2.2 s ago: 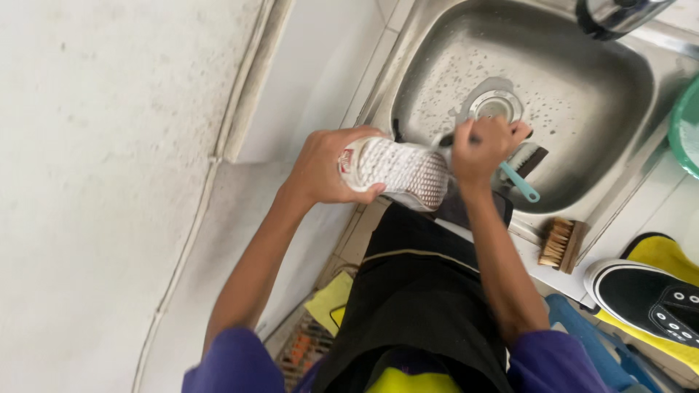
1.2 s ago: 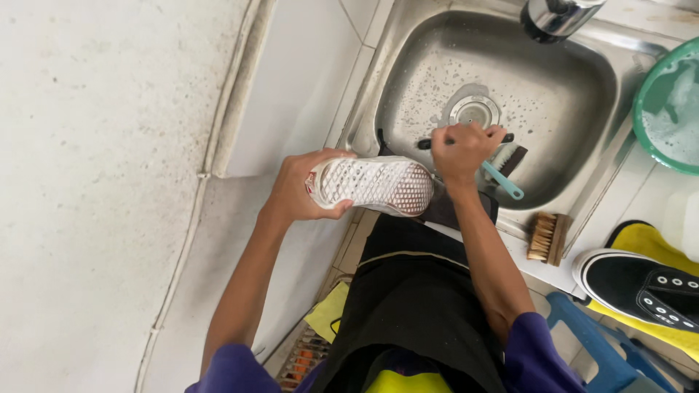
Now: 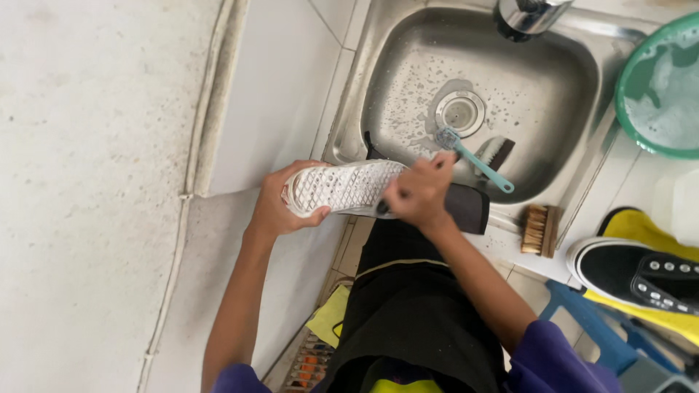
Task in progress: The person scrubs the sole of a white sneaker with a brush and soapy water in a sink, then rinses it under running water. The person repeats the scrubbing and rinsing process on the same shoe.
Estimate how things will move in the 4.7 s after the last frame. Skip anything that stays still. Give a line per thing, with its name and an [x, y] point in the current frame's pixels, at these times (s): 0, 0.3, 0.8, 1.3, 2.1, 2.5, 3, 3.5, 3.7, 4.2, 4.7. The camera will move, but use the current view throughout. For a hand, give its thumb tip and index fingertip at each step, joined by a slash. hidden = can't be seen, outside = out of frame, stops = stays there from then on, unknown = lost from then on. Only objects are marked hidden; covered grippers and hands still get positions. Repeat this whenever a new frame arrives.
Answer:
black sneaker with soapy white sole: [349, 188] [355, 198] [352, 196] [357, 189] [352, 184] [350, 198] [352, 211] [345, 208] stops
black-handled scrub brush: [418, 182] [441, 163] [430, 189] [456, 161] [442, 185] [435, 187] [449, 163] [428, 190] [452, 157] [442, 173] [442, 172]
left hand: [335, 216]/[330, 171] [336, 220]/[330, 174] [337, 214]/[332, 168] [339, 205]/[332, 163] [337, 206]/[334, 160] [333, 221]/[325, 179] [324, 232]/[310, 196] [320, 235]/[307, 201] [318, 232]/[306, 198] stops
right hand: [405, 170]/[410, 189] [422, 157]/[423, 176] [412, 174]/[416, 193] [438, 152]/[436, 172] [431, 169]/[436, 190] [416, 179]/[424, 200] [424, 158]/[429, 180] [408, 189]/[420, 202] [423, 162]/[432, 181] [417, 176]/[429, 189] [424, 167]/[436, 182]

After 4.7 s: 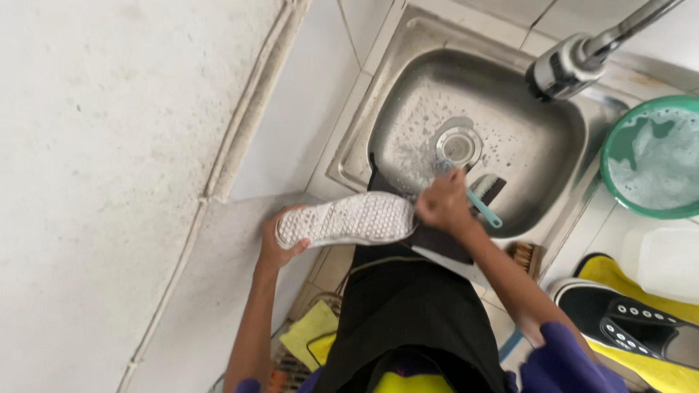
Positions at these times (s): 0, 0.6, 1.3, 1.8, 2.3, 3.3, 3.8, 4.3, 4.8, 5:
black sneaker with soapy white sole: [346, 221] [348, 219] [354, 227] [362, 227] [376, 228] [395, 234] [390, 245] [381, 249] [377, 261] [385, 249]
black-handled scrub brush: [442, 194] [447, 190] [455, 231] [415, 229] [437, 232] [439, 259] [450, 233] [434, 252] [429, 236] [446, 218]
left hand: [314, 239]/[308, 206] [314, 239]/[307, 208] [333, 248]/[313, 216] [361, 265]/[337, 215] [377, 259]/[363, 204] [394, 269]/[391, 207] [392, 275]/[394, 215] [391, 285]/[386, 227] [391, 289]/[381, 231] [382, 284]/[373, 228]
right hand: [426, 187]/[435, 203] [434, 184]/[438, 202] [437, 217]/[434, 232] [406, 221]/[402, 237] [423, 218]/[419, 241] [430, 228]/[429, 259] [427, 218]/[428, 249] [414, 229]/[419, 262] [411, 215]/[416, 243] [421, 203]/[423, 224]

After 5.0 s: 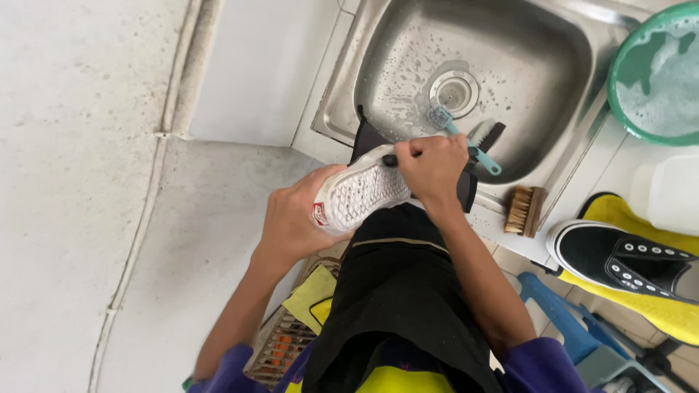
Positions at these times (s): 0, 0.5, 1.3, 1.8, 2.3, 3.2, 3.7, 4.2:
black sneaker with soapy white sole: [362, 191] [355, 202] [347, 187] [342, 191] [343, 194] [341, 196] [337, 195] [332, 193]
black-handled scrub brush: [428, 156] [415, 167] [438, 142] [438, 150] [439, 153] [454, 162] [450, 172] [443, 199]
left hand: [361, 228]/[347, 169] [359, 234]/[343, 175] [336, 228]/[326, 176] [329, 228]/[314, 181] [328, 230]/[307, 184] [321, 227]/[291, 195] [317, 224]/[288, 193] [321, 223]/[291, 183]
right hand: [401, 142]/[404, 166] [401, 143]/[401, 168] [423, 138]/[423, 155] [420, 141]/[419, 157] [420, 142]/[421, 158] [430, 156]/[433, 171] [431, 162]/[435, 179] [427, 180]/[423, 197]

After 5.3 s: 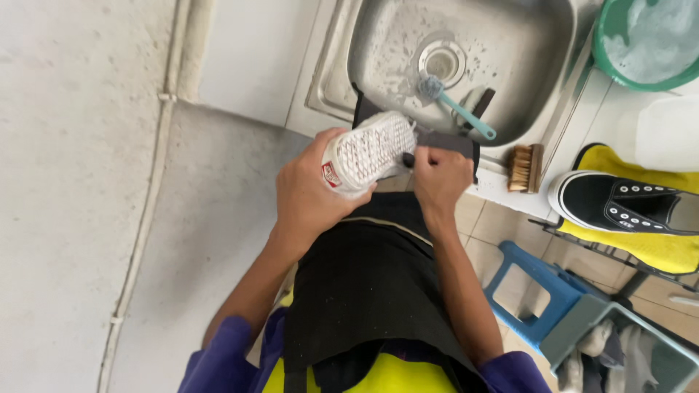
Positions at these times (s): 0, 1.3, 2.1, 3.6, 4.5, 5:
black sneaker with soapy white sole: [369, 153] [347, 152] [358, 160] [366, 166] stops
black-handled scrub brush: [438, 168] [447, 168] [432, 117] [440, 173] [432, 143] [407, 180]
left hand: [371, 187]/[344, 127] [340, 187]/[305, 146] [350, 193]/[335, 137] [361, 208]/[335, 158] [370, 212]/[339, 163] [374, 213]/[341, 168]
right hand: [426, 148]/[421, 168] [434, 152]/[427, 170] [413, 107]/[414, 117] [415, 161]/[413, 186] [413, 139]/[415, 155] [395, 153]/[397, 181]

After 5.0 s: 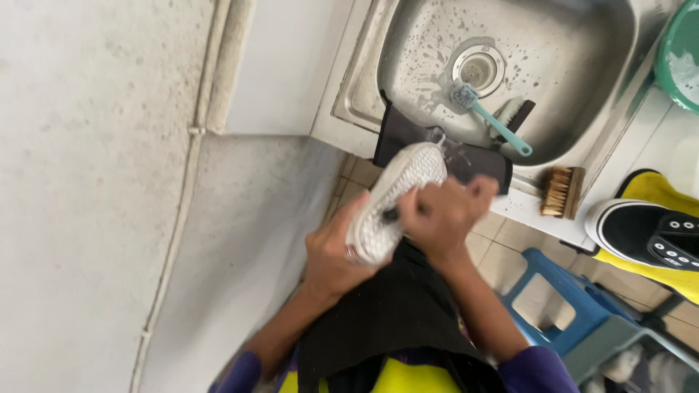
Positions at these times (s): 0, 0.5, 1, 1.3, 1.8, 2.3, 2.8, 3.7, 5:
black sneaker with soapy white sole: [393, 199] [390, 203] [379, 203] [385, 205] [389, 208] [381, 204] [376, 202] [373, 197] [444, 34]
black-handled scrub brush: [434, 207] [480, 146] [436, 181] [444, 198] [485, 185] [476, 194] [441, 147] [470, 147] [543, 70]
left hand: [398, 245]/[367, 200] [378, 240]/[350, 202] [375, 241]/[340, 203] [378, 242]/[343, 203] [379, 246]/[343, 211] [374, 242]/[336, 210] [380, 236]/[351, 187] [357, 234]/[328, 195] [471, 45]/outside
right hand: [423, 180]/[423, 208] [462, 134]/[457, 155] [431, 166]/[428, 183] [435, 174]/[435, 187] [467, 167]/[459, 184] [463, 179]/[453, 194] [419, 145]/[421, 157] [454, 141]/[456, 153] outside

